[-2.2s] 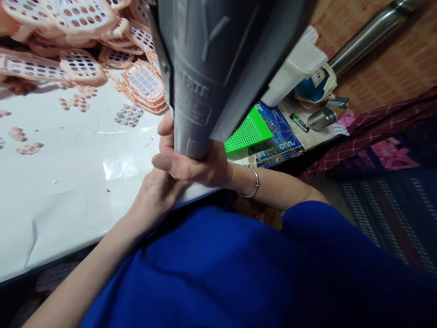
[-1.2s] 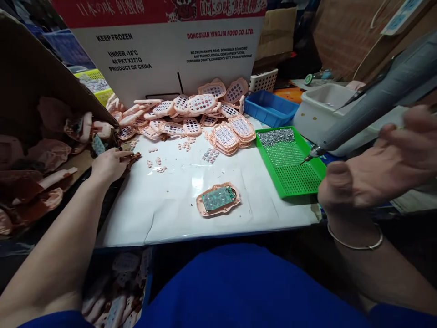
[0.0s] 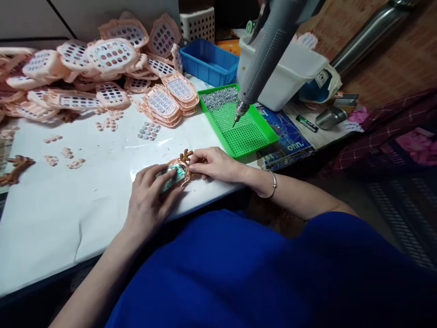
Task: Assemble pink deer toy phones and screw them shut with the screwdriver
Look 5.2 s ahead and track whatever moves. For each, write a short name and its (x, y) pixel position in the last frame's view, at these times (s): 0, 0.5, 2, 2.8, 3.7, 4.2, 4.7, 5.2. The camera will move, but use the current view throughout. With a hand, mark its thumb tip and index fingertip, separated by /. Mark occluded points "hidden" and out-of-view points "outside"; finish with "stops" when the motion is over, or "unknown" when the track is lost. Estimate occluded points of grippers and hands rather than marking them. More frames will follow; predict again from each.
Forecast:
pink toy phone shell with fitted circuit board: (173, 176) (173, 176) (146, 144) (157, 100) (155, 156) (167, 179) (172, 183) (171, 182)
brown toy antlers: (186, 158) (182, 158) (101, 106) hidden (86, 136) (127, 171) (140, 170) (142, 176)
left hand: (180, 187)/(180, 172) (179, 187)/(180, 174) (138, 139)/(151, 132) (127, 134)/(149, 140) (142, 161)/(145, 147) (165, 190)/(158, 170) (162, 188)/(159, 171) (160, 187)/(152, 180)
right hand: (187, 169)/(191, 171) (186, 167)/(191, 170) (143, 164)/(142, 131) (153, 110)/(152, 91) (149, 179)/(138, 131) (160, 181)/(167, 169) (164, 183)/(173, 171) (159, 178)/(164, 172)

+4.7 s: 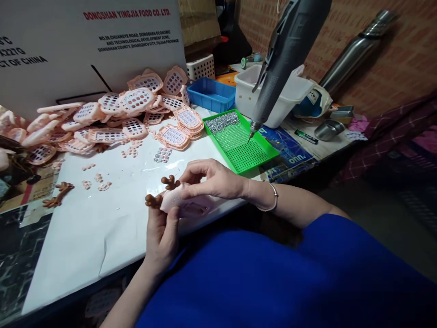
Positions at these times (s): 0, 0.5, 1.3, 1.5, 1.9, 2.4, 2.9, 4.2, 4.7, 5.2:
grey electric screwdriver: (285, 53) (285, 53) (292, 49) (280, 60) (282, 74) (282, 76) (285, 77) hidden (235, 83) (242, 81)
pink toy phone shell with fitted circuit board: (183, 200) (182, 200) (196, 190) (201, 203) (223, 192) stops
brown toy antlers: (161, 191) (156, 196) (174, 173) (191, 170) (217, 165) (216, 166) (215, 167) (215, 167) (211, 166) (204, 169)
left hand: (175, 205)/(172, 190) (173, 204)/(166, 199) (185, 187)/(179, 181) (194, 175)/(194, 175) (231, 177)/(218, 174) (229, 176)/(217, 174) (227, 174)/(216, 173) (224, 181)/(217, 175) (225, 178)/(215, 174) (227, 181)/(216, 171)
right hand: (177, 201)/(183, 190) (172, 197)/(176, 191) (267, 94)/(263, 78) (250, 102)/(254, 92) (257, 89)/(256, 92) (254, 88)/(258, 94) (226, 126)/(246, 138) unknown

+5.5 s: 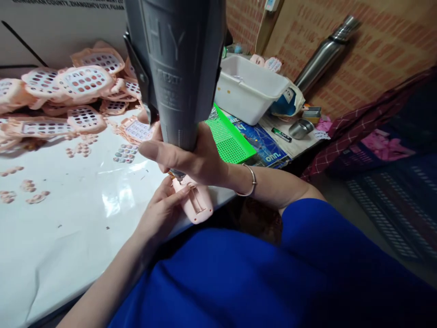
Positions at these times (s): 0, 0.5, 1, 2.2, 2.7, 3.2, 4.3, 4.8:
grey electric screwdriver: (176, 68) (197, 60) (209, 55) (229, 46) (215, 70) (180, 88) (220, 64) (195, 79)
pink toy phone shell with fitted circuit board: (193, 199) (197, 205) (202, 220) (163, 176) (162, 177) hidden (167, 176) (164, 180)
brown toy antlers: (179, 175) (188, 180) (196, 185) (139, 161) (140, 161) hidden (146, 158) (136, 166)
left hand: (197, 186)/(187, 172) (197, 190)/(185, 187) (207, 214)/(205, 204) (180, 181)/(169, 167) (177, 180)/(169, 168) unknown

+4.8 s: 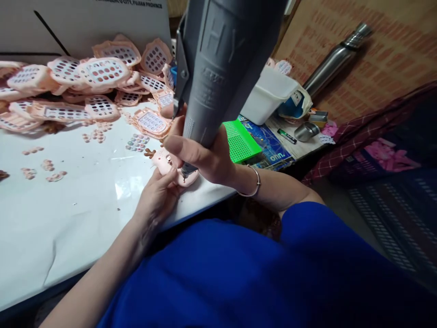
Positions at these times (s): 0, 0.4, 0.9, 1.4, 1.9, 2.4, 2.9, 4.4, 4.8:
grey electric screwdriver: (215, 73) (202, 105) (274, 30) (283, 56) stops
pink toy phone shell with fitted circuit board: (175, 168) (164, 163) (155, 177) (154, 191) (118, 213) (19, 306) hidden hidden hidden
brown toy antlers: (150, 152) (154, 148) (178, 158) (152, 180) (123, 205) (85, 239) hidden hidden hidden
left hand: (185, 163)/(176, 167) (186, 167)/(177, 152) (164, 184)/(155, 176) (154, 197)/(146, 186) (114, 191)/(123, 196) (10, 285)/(44, 266) outside (113, 180)/(96, 170) (175, 208)/(166, 196)
right hand: (136, 135)/(189, 150) (137, 178)/(181, 171) (240, 123)/(247, 73) (146, 196)/(144, 185) (128, 211)/(112, 190) (109, 244)/(92, 217) (132, 203)/(128, 202) (182, 175)/(175, 170) (181, 184)/(181, 179)

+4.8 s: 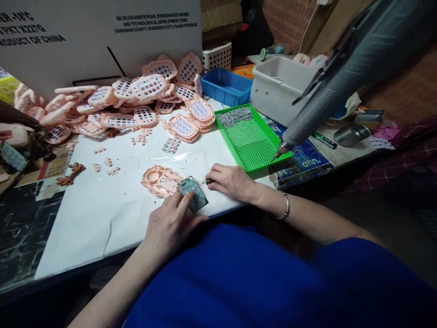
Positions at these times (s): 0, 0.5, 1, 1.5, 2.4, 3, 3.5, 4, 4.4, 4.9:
pink toy phone back shell: (163, 180) (163, 180) (181, 183) (191, 186) (189, 189) (180, 193) (217, 183) (200, 180) (191, 179) (188, 180)
green circuit board with wired speaker: (193, 194) (184, 202) (182, 217) (183, 219) (185, 219) (197, 188) (207, 164) (208, 163) (208, 163) (216, 174)
left hand: (201, 207)/(194, 195) (168, 210)/(165, 202) (163, 183)/(175, 180) (184, 178)/(187, 176) (181, 214)/(174, 224) unknown
right hand: (206, 186)/(207, 181) (204, 181)/(202, 181) (195, 176)/(187, 180) (199, 176)/(198, 176) (199, 176)/(201, 180) (179, 196)/(164, 189) (205, 174)/(208, 169) (205, 175)/(205, 162) (203, 174)/(208, 164) (209, 184)/(214, 178)

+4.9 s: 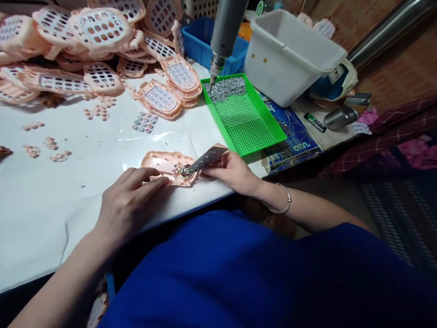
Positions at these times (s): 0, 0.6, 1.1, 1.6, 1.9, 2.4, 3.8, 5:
green circuit board with wired speaker: (205, 159) (205, 153) (209, 186) (189, 158) (183, 156) (179, 157) (185, 154) (187, 160)
left hand: (167, 183)/(169, 182) (183, 178)/(182, 174) (179, 178)/(181, 183) (184, 177)/(185, 179) (182, 178)/(182, 181) (182, 177)/(184, 182) (181, 185)/(185, 183) (181, 184)/(185, 183)
right hand: (196, 172)/(203, 164) (196, 165)/(201, 157) (209, 181)/(202, 184) (199, 168)/(197, 157) (194, 164)/(187, 154) (193, 161)/(180, 150) (193, 161)/(192, 158) (196, 161)/(195, 163)

